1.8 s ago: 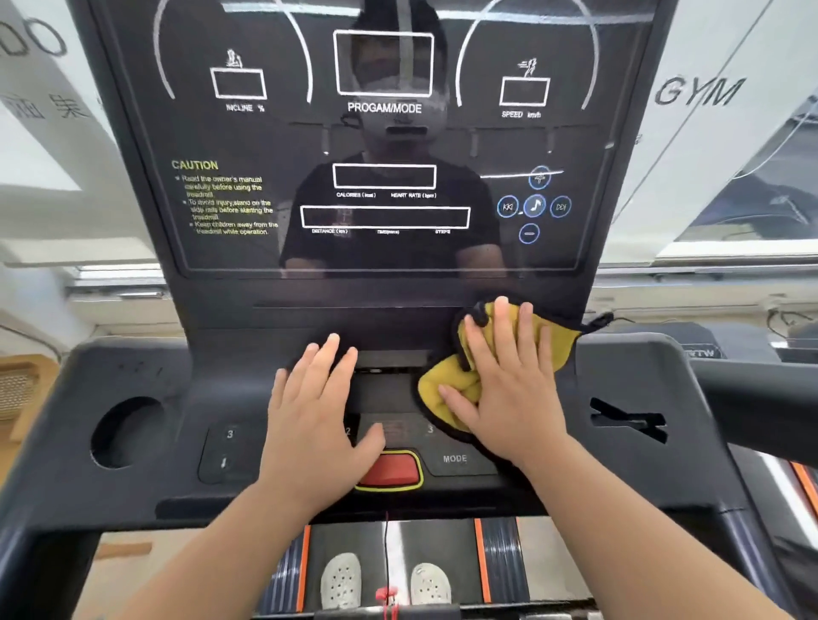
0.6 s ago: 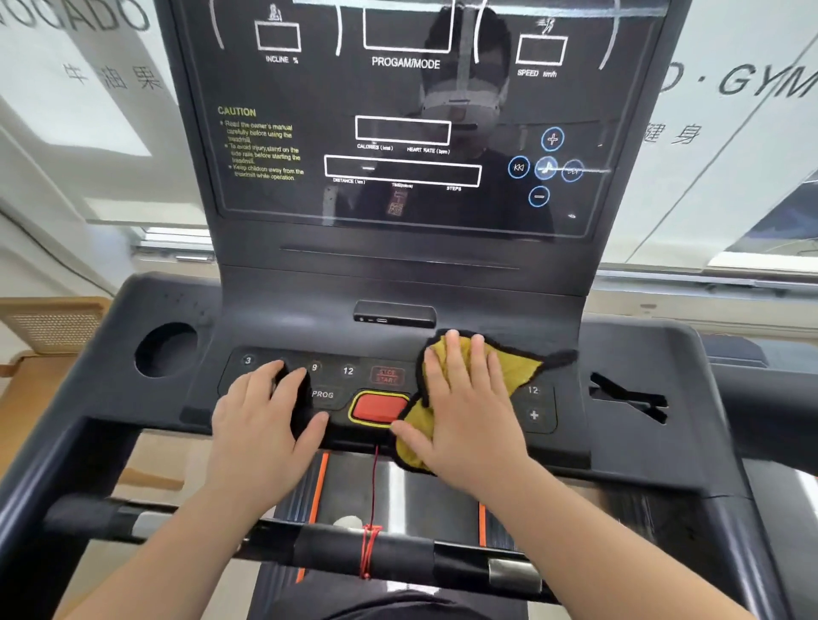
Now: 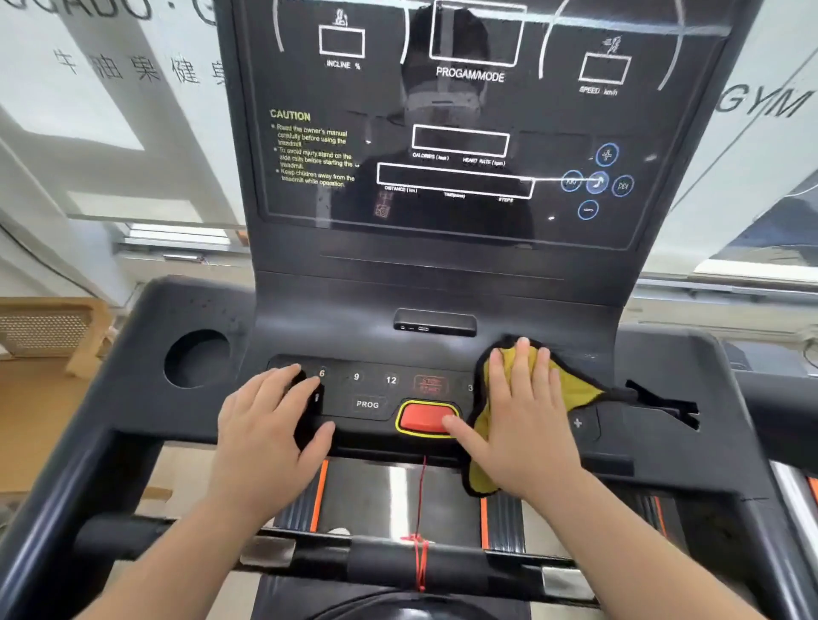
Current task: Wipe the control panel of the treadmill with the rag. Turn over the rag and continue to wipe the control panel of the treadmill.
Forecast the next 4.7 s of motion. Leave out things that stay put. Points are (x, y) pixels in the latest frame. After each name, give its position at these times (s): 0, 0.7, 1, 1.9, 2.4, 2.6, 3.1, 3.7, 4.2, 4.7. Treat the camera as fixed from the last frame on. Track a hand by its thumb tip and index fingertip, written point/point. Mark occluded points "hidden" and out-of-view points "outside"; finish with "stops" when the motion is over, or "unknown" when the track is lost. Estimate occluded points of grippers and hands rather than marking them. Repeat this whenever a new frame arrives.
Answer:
yellow and gray rag: (528, 409) (351, 385) (307, 387) (341, 395) (311, 401) (304, 400) (251, 204) (280, 404) (297, 402) (301, 377)
left hand: (325, 424)/(309, 389) (224, 387)/(230, 352) (183, 376)/(196, 337) (182, 379)/(195, 338) (267, 362)/(271, 334) (275, 357)/(264, 354) (172, 159)/(157, 167) (202, 465)/(195, 458) (253, 331)/(248, 337) (225, 335)/(239, 309)
right hand: (446, 411)/(496, 359) (258, 403)/(328, 337) (243, 410)/(266, 349) (287, 399)/(327, 346) (331, 367)/(339, 322) (347, 371)/(362, 368) (332, 170)/(345, 167) (283, 382)/(325, 386) (365, 344)/(358, 330) (406, 323)/(401, 309)

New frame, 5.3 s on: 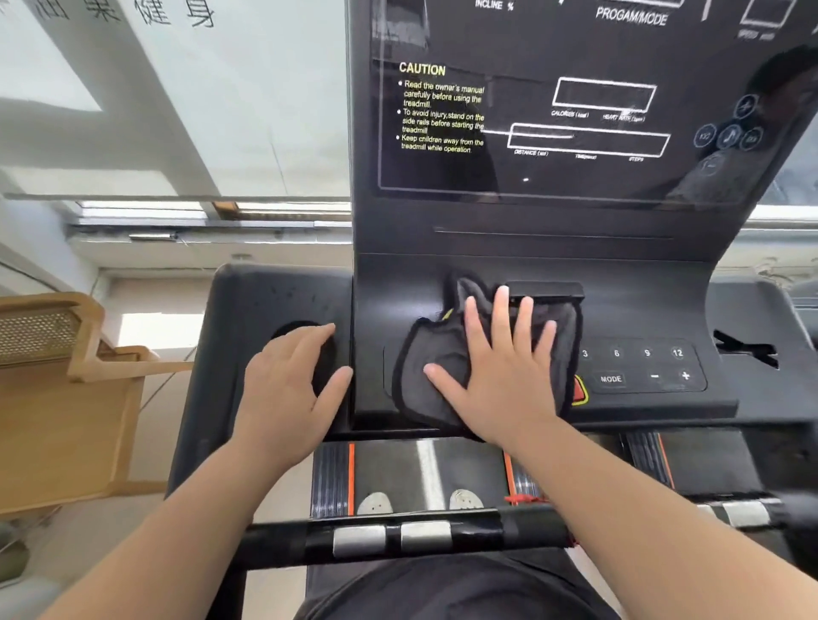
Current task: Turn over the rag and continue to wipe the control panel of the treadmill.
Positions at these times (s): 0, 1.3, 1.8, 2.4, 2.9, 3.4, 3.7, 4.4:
yellow and gray rag: (488, 362) (541, 378) (475, 381) (612, 376) (667, 352) (694, 332) (681, 361) (685, 335)
left hand: (339, 369)/(330, 336) (385, 374)/(374, 338) (417, 367)/(403, 333) (507, 379)/(481, 339) (553, 372)/(518, 338) (586, 361)/(548, 317) (590, 332)/(565, 278) (596, 292)/(579, 242)
right hand: (429, 364)/(469, 305) (483, 384)/(545, 336) (425, 395)/(427, 339) (547, 381)/(568, 327) (599, 343)/(629, 285) (633, 324)/(681, 264) (625, 365)/(628, 299) (632, 340)/(658, 272)

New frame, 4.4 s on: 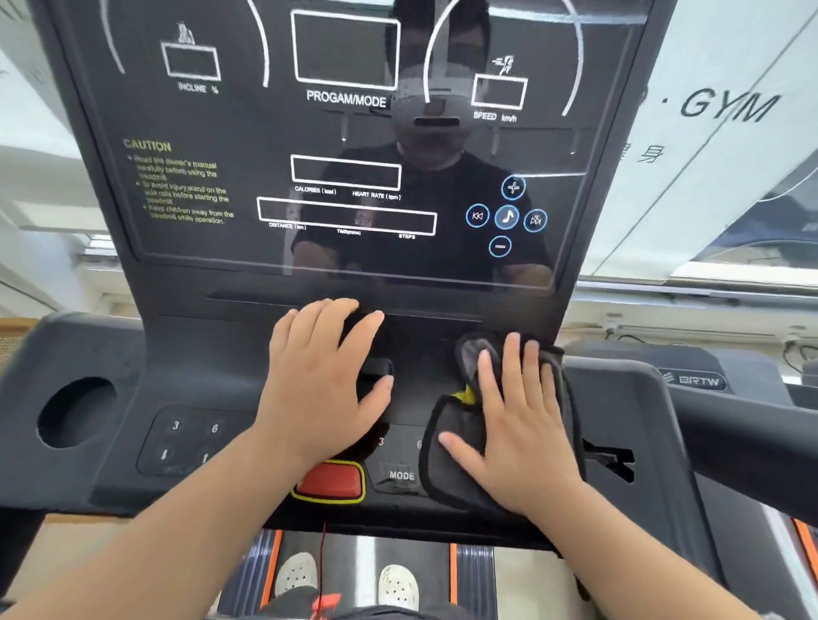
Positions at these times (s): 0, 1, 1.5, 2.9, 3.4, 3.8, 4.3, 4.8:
yellow and gray rag: (505, 428) (525, 259) (534, 127) (542, 25) (455, 238) (508, 56) (532, 157) (370, 29)
left hand: (380, 373)/(365, 317) (374, 274)/(359, 221) (373, 251)/(353, 190) (338, 267)/(309, 200) (327, 289)/(299, 219) (322, 294)/(298, 230) (308, 287)/(291, 229) (228, 267)/(212, 203)
right hand: (444, 428)/(489, 352) (453, 295)/(460, 205) (445, 159)/(490, 21) (408, 54)/outside (383, 274)/(386, 171) (379, 55)/outside (427, 179)/(471, 60) (238, 9)/outside

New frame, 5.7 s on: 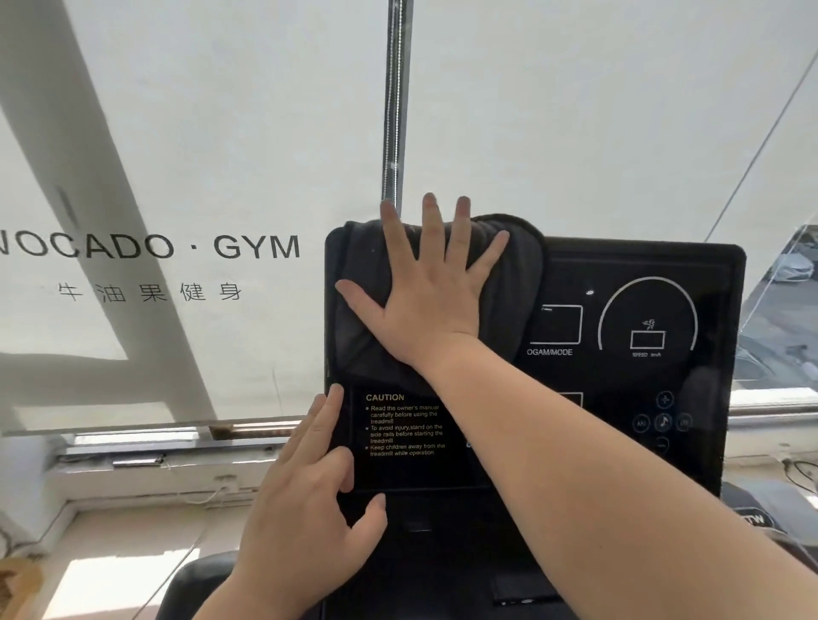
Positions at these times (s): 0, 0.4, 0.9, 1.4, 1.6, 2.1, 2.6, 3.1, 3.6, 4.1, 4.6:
yellow and gray rag: (437, 300) (559, 315) (414, 303) (514, 329) (461, 308) (471, 433) (447, 401) (576, 468) (416, 508) (588, 512) (500, 549)
left hand: (383, 505)/(350, 508) (378, 492)/(345, 503) (363, 467)/(350, 481) (356, 474)/(354, 472) (341, 469)/(344, 452) (380, 504)/(350, 425) (345, 540)/(314, 434) (370, 571)/(332, 466) (357, 572)/(326, 482) (409, 585)/(366, 509) (447, 610)/(405, 531)
right hand: (346, 278)/(394, 203) (489, 291)/(538, 226) (328, 279)/(385, 203) (432, 331)/(473, 249) (373, 293)/(430, 218) (407, 458)/(417, 372) (354, 391)/(413, 314) (499, 469)/(542, 396) (331, 533)/(344, 444) (520, 524)/(541, 447) (456, 560)/(444, 495)

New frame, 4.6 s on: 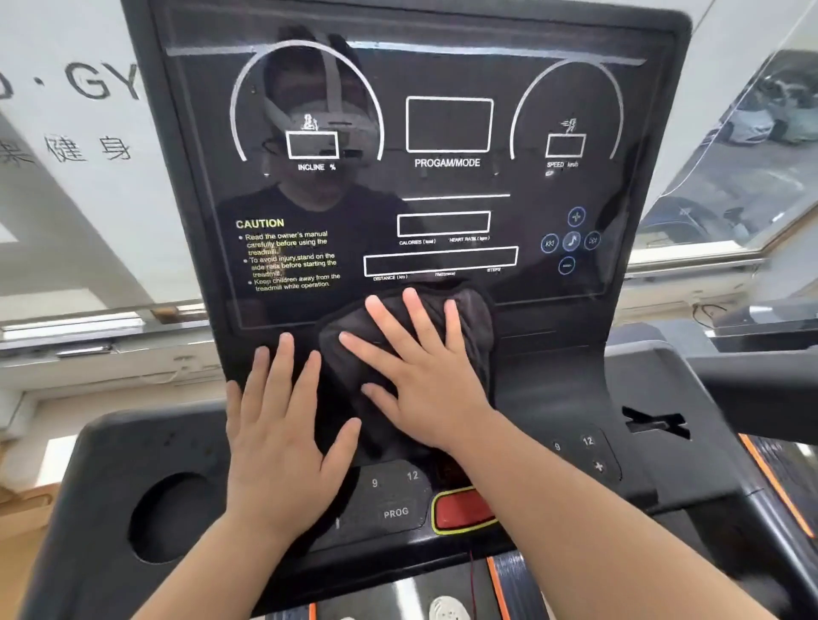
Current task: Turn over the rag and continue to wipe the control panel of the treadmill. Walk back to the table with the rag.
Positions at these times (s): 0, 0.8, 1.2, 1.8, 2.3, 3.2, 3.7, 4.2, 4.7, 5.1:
yellow and gray rag: (406, 371) (549, 462) (568, 461) (584, 468) (401, 504) (350, 535) (349, 529) outside outside outside
left hand: (349, 420)/(310, 363) (429, 475)/(394, 418) (434, 521)/(395, 461) (358, 562)/(308, 517) (240, 581)/(243, 548) (242, 600)/(231, 544) (264, 569)/(247, 590) outside outside outside
right hand: (366, 384)/(350, 328) (506, 501)/(499, 419) (513, 493)/(516, 417) (520, 494)/(535, 428) (308, 571)/(332, 454) (290, 596)/(291, 496) (451, 523)/(458, 532) outside outside outside

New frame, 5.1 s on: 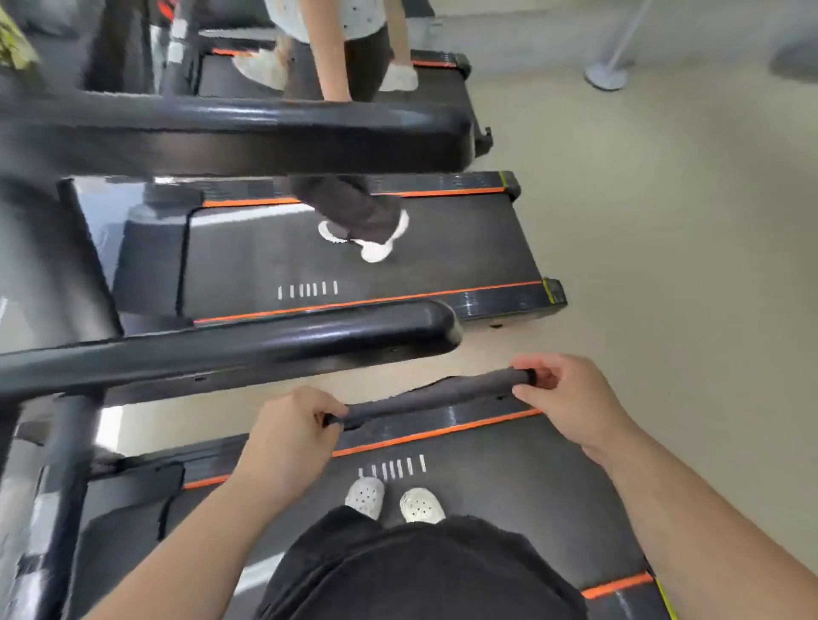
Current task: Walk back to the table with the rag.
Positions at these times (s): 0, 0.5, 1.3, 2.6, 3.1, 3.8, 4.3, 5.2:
yellow and gray rag: (432, 396) (630, 453) outside outside outside outside outside outside
left hand: (329, 422)/(348, 417) (545, 386)/(557, 393) outside outside outside outside outside outside
right hand: (513, 392)/(508, 365) (730, 526)/(724, 525) outside outside outside outside outside outside

